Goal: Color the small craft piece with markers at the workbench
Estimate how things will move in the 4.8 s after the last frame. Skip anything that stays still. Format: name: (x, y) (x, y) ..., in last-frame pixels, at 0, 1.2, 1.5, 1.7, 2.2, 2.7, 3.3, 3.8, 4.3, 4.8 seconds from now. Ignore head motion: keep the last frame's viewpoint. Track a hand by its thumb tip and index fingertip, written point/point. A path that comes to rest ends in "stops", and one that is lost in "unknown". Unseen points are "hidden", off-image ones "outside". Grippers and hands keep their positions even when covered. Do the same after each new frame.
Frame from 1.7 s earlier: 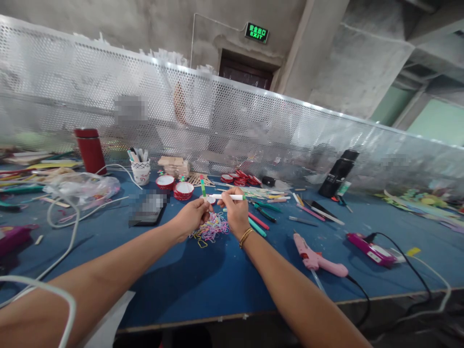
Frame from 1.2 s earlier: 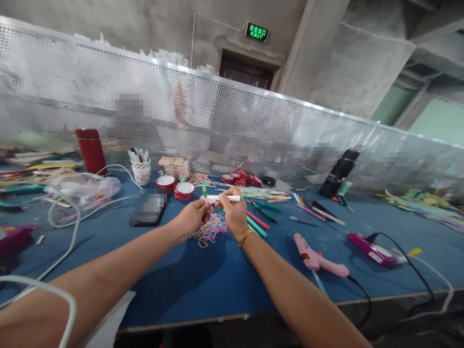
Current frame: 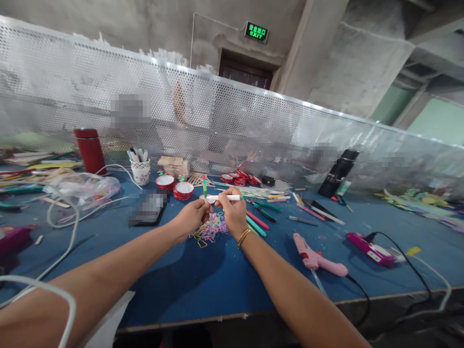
right hand: (221, 193)/(222, 198) (220, 194)/(221, 199) (224, 192)/(225, 197) (222, 193)/(223, 198) (223, 193)/(224, 198) (223, 192)/(224, 197) (224, 191)/(225, 196) (228, 189)/(226, 193) stops

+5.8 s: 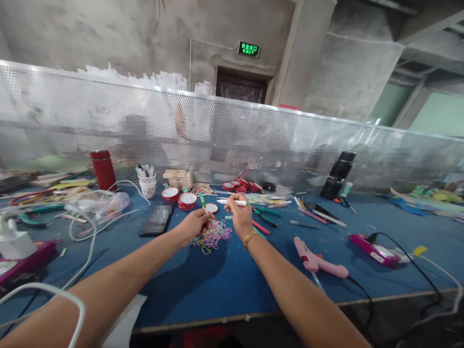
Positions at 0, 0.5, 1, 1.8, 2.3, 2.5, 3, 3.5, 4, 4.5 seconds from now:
white marker with green end: (233, 202) (230, 204) stops

